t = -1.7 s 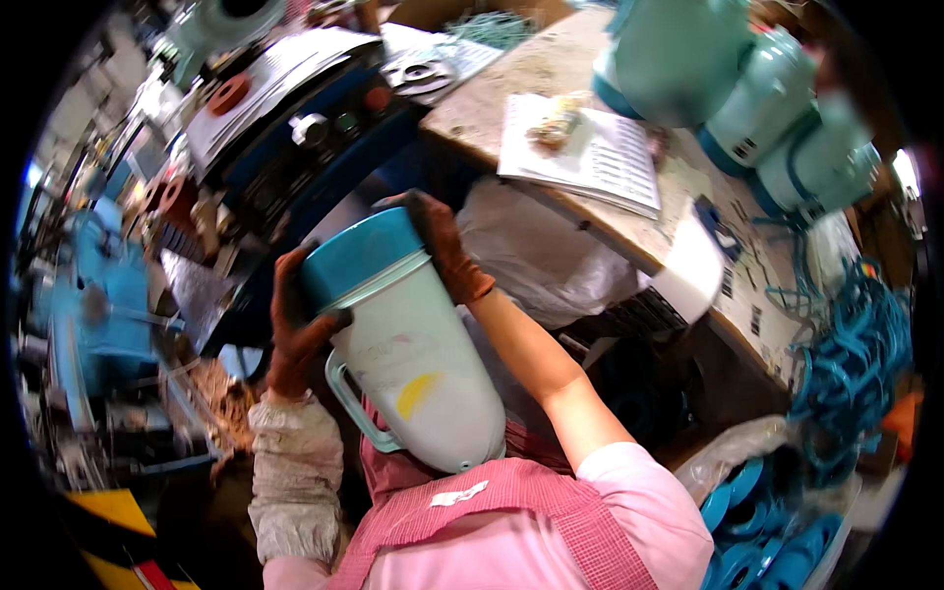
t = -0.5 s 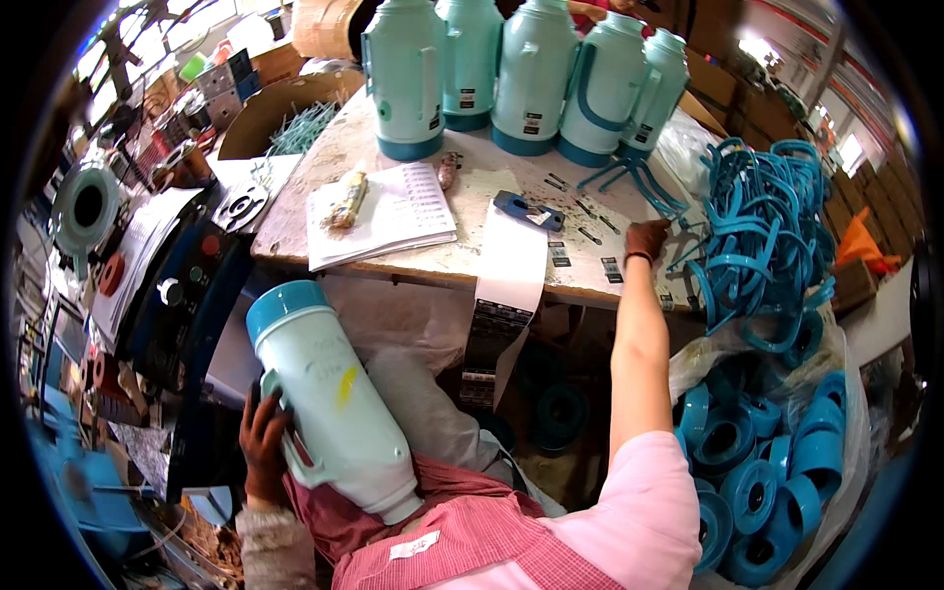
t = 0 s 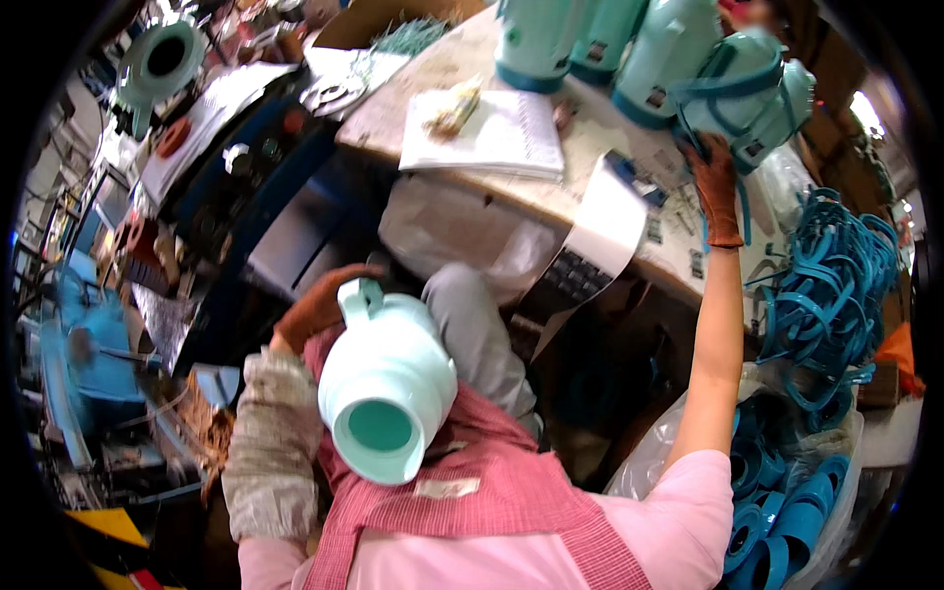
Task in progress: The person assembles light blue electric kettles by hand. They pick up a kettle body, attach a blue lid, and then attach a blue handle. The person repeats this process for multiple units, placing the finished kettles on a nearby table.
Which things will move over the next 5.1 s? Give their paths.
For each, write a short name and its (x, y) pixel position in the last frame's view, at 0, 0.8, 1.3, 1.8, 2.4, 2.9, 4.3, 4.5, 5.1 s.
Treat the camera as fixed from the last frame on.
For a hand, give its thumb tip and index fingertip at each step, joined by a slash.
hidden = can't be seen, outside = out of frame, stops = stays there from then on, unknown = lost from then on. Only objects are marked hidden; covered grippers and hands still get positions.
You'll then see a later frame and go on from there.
mint thermos body with yellow print: (386, 376) (361, 393) (348, 404) (383, 383) (489, 123) (676, 39) (690, 74) stops
blue round thermos base: hidden hidden hidden hidden (472, 316) hidden (655, 133) stops
blue U-shaped carry handle: (723, 88) (363, 223) (307, 282) (345, 247) (366, 233) hidden hidden hidden hidden
plain mint thermos body: hidden hidden hidden hidden hidden hidden (273, 411) (205, 406) (256, 334)
left hand: (374, 315)/(382, 276) (289, 336)/(297, 311) (305, 361)/(325, 352) (308, 351)/(316, 333) (281, 321)/(282, 284) (285, 433)/(272, 424) (146, 495)/(133, 470) (146, 462)/(133, 434) (222, 348)/(203, 333)
right hand: (686, 141)/(692, 128) (429, 319)/(411, 295) (424, 324)/(408, 304) (425, 313)/(409, 284) (589, 118)/(576, 111) (645, 72)/(659, 72) (395, 403)/(381, 395) (394, 383)/(378, 383) (389, 378)/(375, 383)

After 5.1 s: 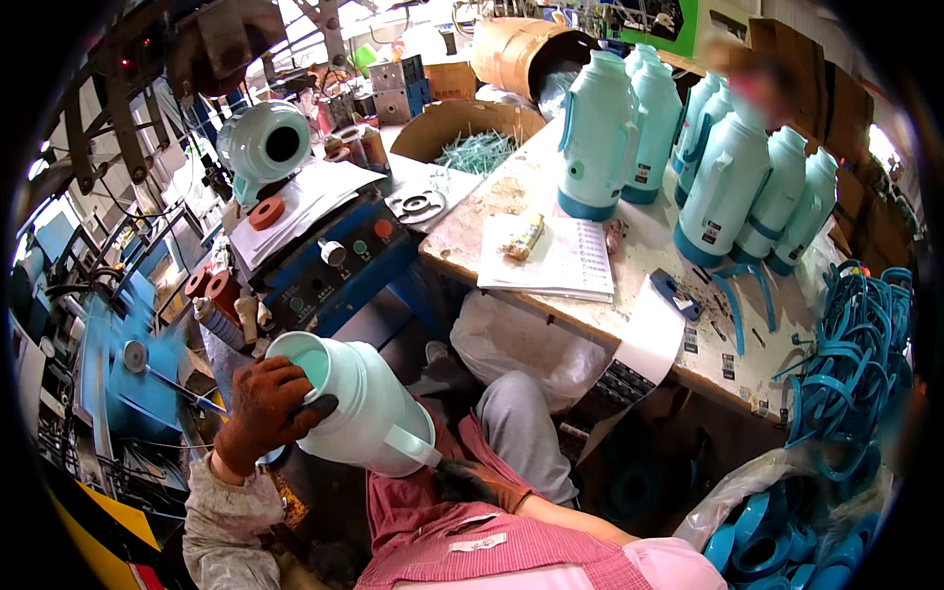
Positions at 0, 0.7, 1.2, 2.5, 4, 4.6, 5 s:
plain mint thermos body: (358, 406) (389, 274) (454, 433) (433, 446) (423, 451) (435, 410) (435, 410)
blue and black cutter tool: (676, 294) (676, 294) (669, 286) (672, 268) stops
small black label sticker: hidden hidden hidden (651, 339) (468, 501) (477, 484) (477, 484)
left hand: (324, 410)/(309, 394) (277, 230)/(273, 205) (439, 322)/(436, 326) (381, 339)/(396, 343) (364, 343)/(380, 347) (480, 374)/(484, 320) (502, 420)/(501, 373)
right hand: (448, 465)/(434, 468) (672, 365)/(684, 351) (663, 297)/(676, 275) (640, 345)/(643, 325) (479, 502)/(459, 471) (541, 320)/(478, 292) (452, 351)/(458, 267)

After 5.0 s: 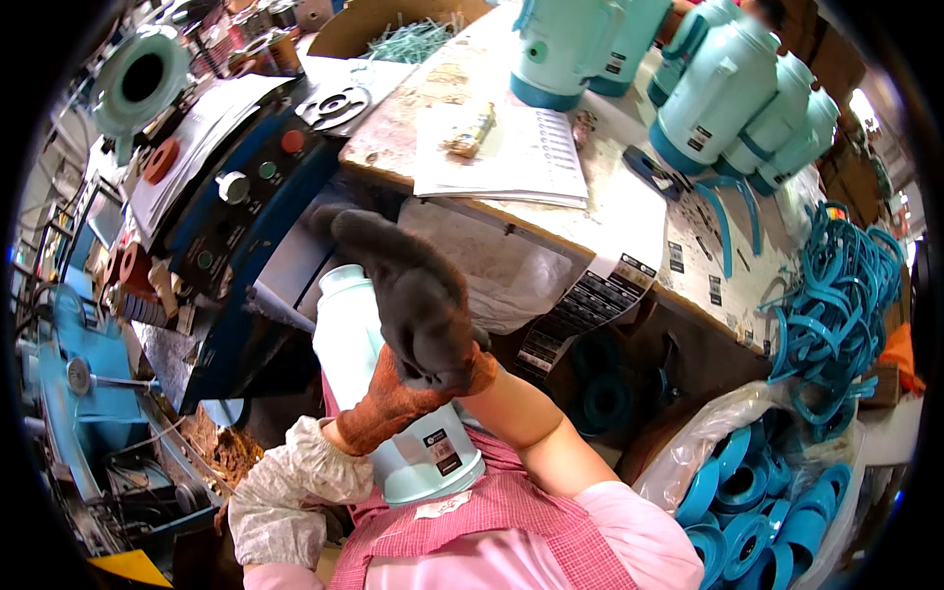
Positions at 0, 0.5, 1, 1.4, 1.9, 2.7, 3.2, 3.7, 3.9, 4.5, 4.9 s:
plain mint thermos body: (376, 391) (391, 381) (326, 342) (398, 418) (369, 430) (399, 383) (440, 365) (410, 361) (377, 363) (384, 363) (372, 362)
small knife with wrapped handle: (583, 128) (583, 128) (583, 128) (583, 128) (583, 128) (583, 128) (581, 136) (548, 155) (555, 165) (470, 212) (416, 358)
small black label sticker: (443, 451) (443, 451) (408, 428) hidden hidden hidden hidden hidden hidden hidden hidden
white sealing ring: hidden hidden (504, 264) (501, 331) hidden hidden hidden hidden hidden hidden hidden
left hand: (467, 384)/(457, 319) (338, 282)/(325, 264) (253, 309)/(238, 270) (478, 414)/(423, 298) (489, 434)/(464, 335) (477, 445)/(485, 348) (408, 404)/(459, 362) (404, 373)/(396, 326) (317, 190)/(319, 185) (357, 337)/(339, 262) (379, 418)/(341, 321)
right hand: (384, 335)/(376, 195) (499, 282)/(502, 276) (500, 267)/(497, 261) (505, 380)/(474, 321) (482, 411)/(461, 391) (476, 398)/(460, 367) (581, 135)/(570, 127) (542, 167)/(541, 141) (545, 175)/(551, 148) (501, 242)/(468, 213) (428, 391)/(396, 359)

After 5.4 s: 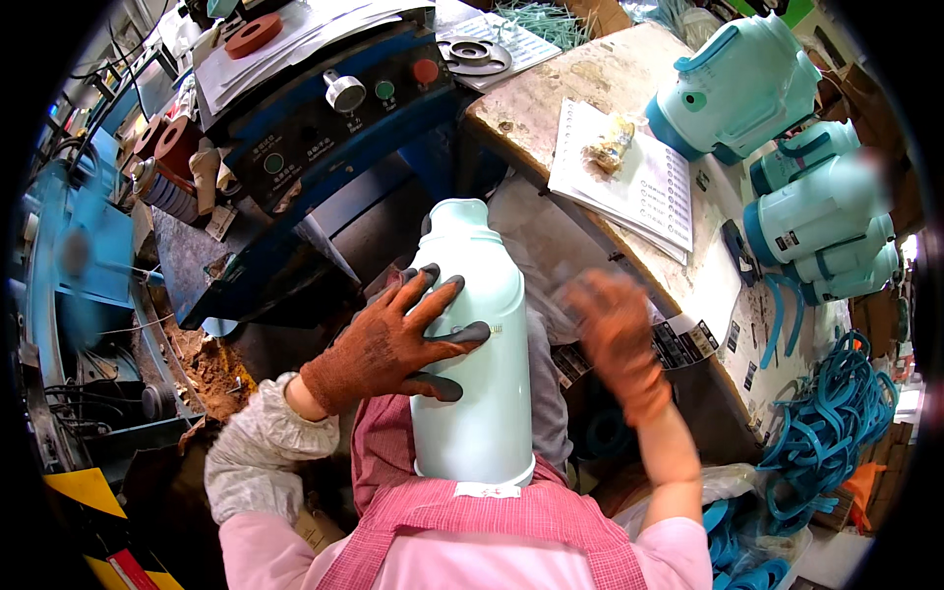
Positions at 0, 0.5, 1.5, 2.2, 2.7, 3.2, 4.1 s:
plain mint thermos body: (472, 354) (510, 364) outside outside stops
mint thermos body with pink and blue print: outside outside (476, 353) (530, 393) (532, 401) (582, 462) (477, 394)
blue round thermos base: hidden hidden hidden hidden (703, 514) (690, 222) (507, 257)
small knife with wrapped handle: (578, 288) hidden hidden (696, 275) stops
left hand: (441, 399)/(482, 340) (485, 256)/(519, 211) (589, 491)/(588, 482) (406, 134)/(408, 99) (399, 228)/(416, 219) (515, 269)/(503, 161) (420, 393)/(440, 179)
right hand: (584, 313)/(567, 282) (527, 225)/(493, 185) unknown

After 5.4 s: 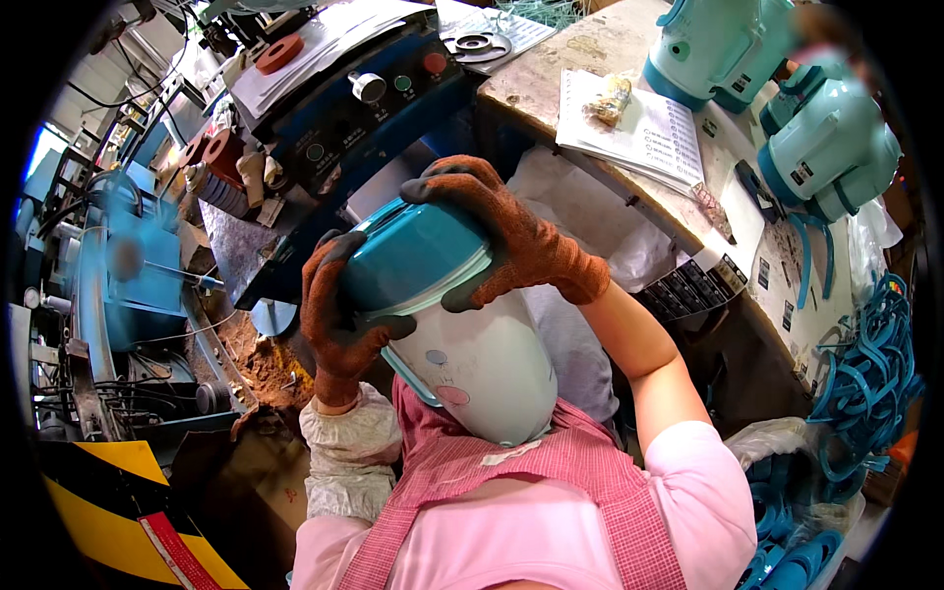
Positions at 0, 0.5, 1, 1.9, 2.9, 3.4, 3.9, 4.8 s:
mint thermos body with pink and blue print: (475, 354) (482, 357) (510, 356) (534, 351) (574, 307) (539, 374) (539, 374) (506, 389)
blue round thermos base: (416, 254) (397, 226) (366, 235) (382, 215) (494, 173) hidden hidden hidden
blue U-shaped carry handle: (810, 220) (810, 220) (810, 220) (810, 220) (811, 223) (735, 146) (686, 171) (542, 239)
left hand: (415, 320)/(351, 237) (415, 277)/(371, 212) (398, 271)/(350, 217) (404, 254)/(371, 204) (474, 266)/(487, 250) (607, 231)/(649, 148) (565, 302)/(564, 229) (472, 353)/(478, 325)
right hand: (457, 294)/(427, 186) (431, 200)/(420, 175) (412, 182)/(395, 179) (417, 192)/(411, 177) (792, 242)/(799, 244) (711, 178)/(709, 146) (645, 307)/(675, 254) (592, 326)/(585, 288)

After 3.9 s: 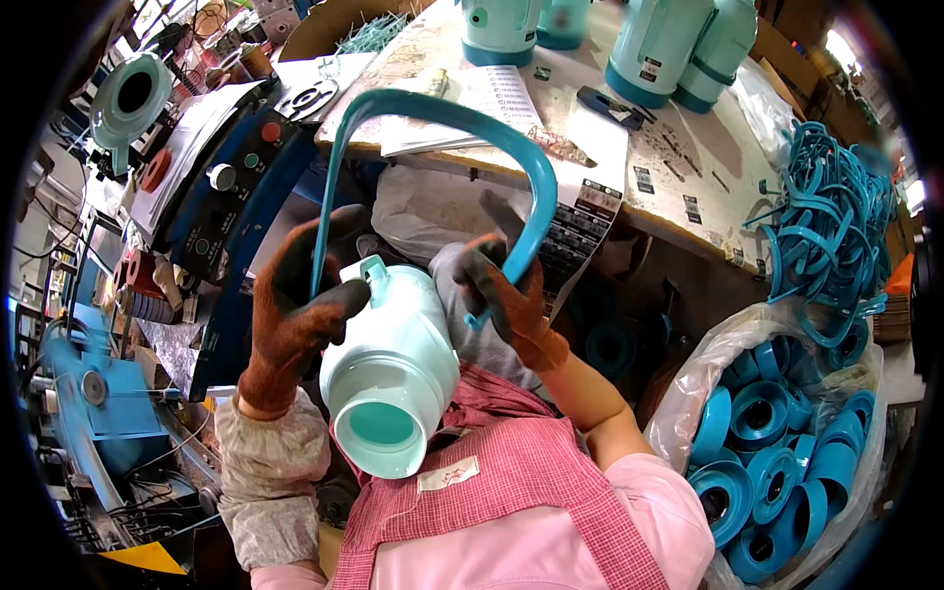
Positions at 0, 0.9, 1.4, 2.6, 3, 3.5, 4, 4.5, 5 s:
mint thermos body with pink and blue print: (388, 361) (369, 382) (277, 363) hidden (662, 23) (692, 32) stops
blue U-shaped carry handle: (457, 115) (352, 248) (151, 455) hidden hidden hidden hidden hidden hidden
plain mint thermos body: hidden hidden hidden (445, 587) (432, 577) (283, 367) (294, 358) (218, 356) (261, 324)
left hand: (341, 281)/(338, 223) (335, 359)/(342, 335) (218, 336)/(212, 305) (441, 588)/outside (416, 549)/(398, 556) (347, 466)/(332, 465) (143, 343)/(158, 308) (144, 401)/(122, 343) (149, 314)/(151, 283)
right hand: (473, 257)/(494, 194) (439, 297)/(430, 265) (363, 283)/(340, 200) (589, 58)/(600, 34) (544, 119)/(533, 92) (360, 352)/(353, 324) (410, 342)/(389, 319) (468, 180)/(458, 157) (491, 43)/(493, 27)

